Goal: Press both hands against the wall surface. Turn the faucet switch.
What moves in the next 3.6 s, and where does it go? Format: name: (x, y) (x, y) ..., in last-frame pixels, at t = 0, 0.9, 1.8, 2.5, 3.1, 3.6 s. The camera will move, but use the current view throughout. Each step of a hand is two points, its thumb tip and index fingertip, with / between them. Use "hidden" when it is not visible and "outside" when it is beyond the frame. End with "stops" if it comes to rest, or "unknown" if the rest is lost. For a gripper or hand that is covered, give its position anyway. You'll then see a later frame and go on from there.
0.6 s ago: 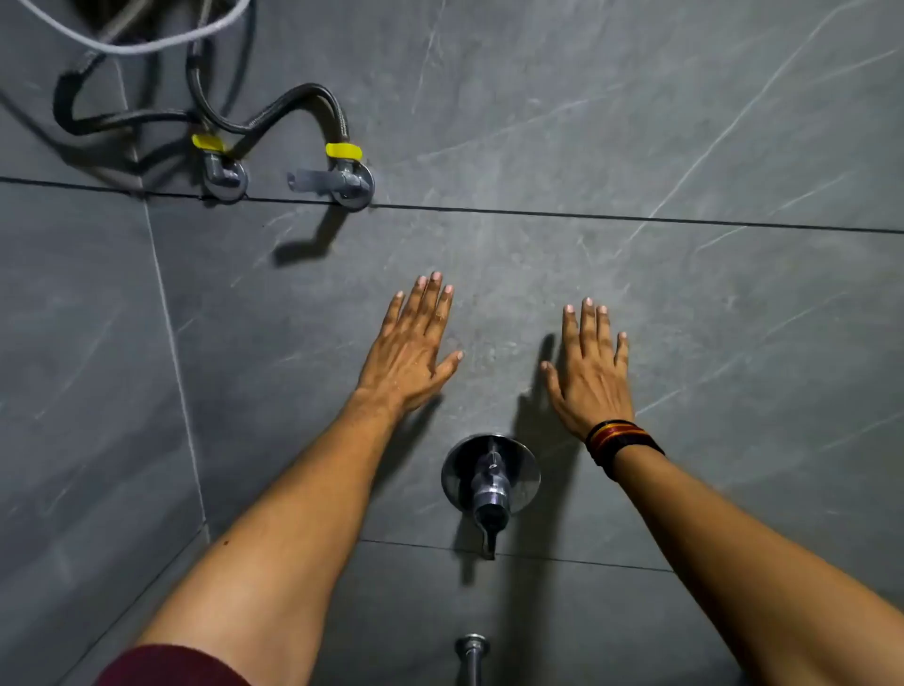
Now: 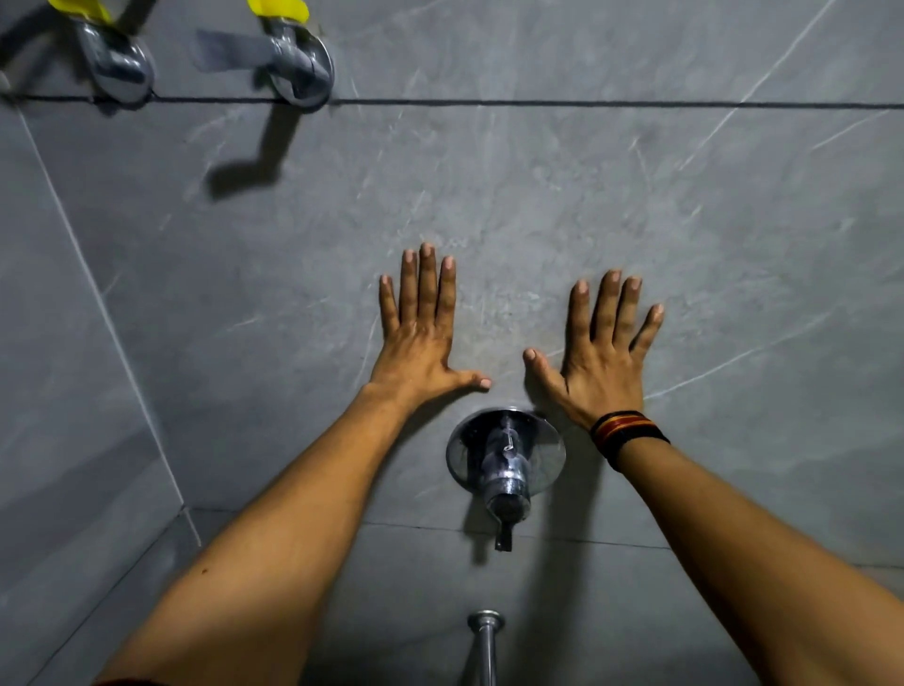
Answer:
left hand: (497, 385)/(438, 262) (502, 390)/(438, 268) (505, 386)/(438, 268) (501, 386)/(438, 268) (442, 329)/(439, 241) (455, 345)/(452, 259)
right hand: (534, 348)/(589, 285) (520, 466)/(518, 529) (527, 336)/(561, 281) (526, 341)/(560, 283) (495, 430)/(518, 431) (509, 454)/(512, 448)

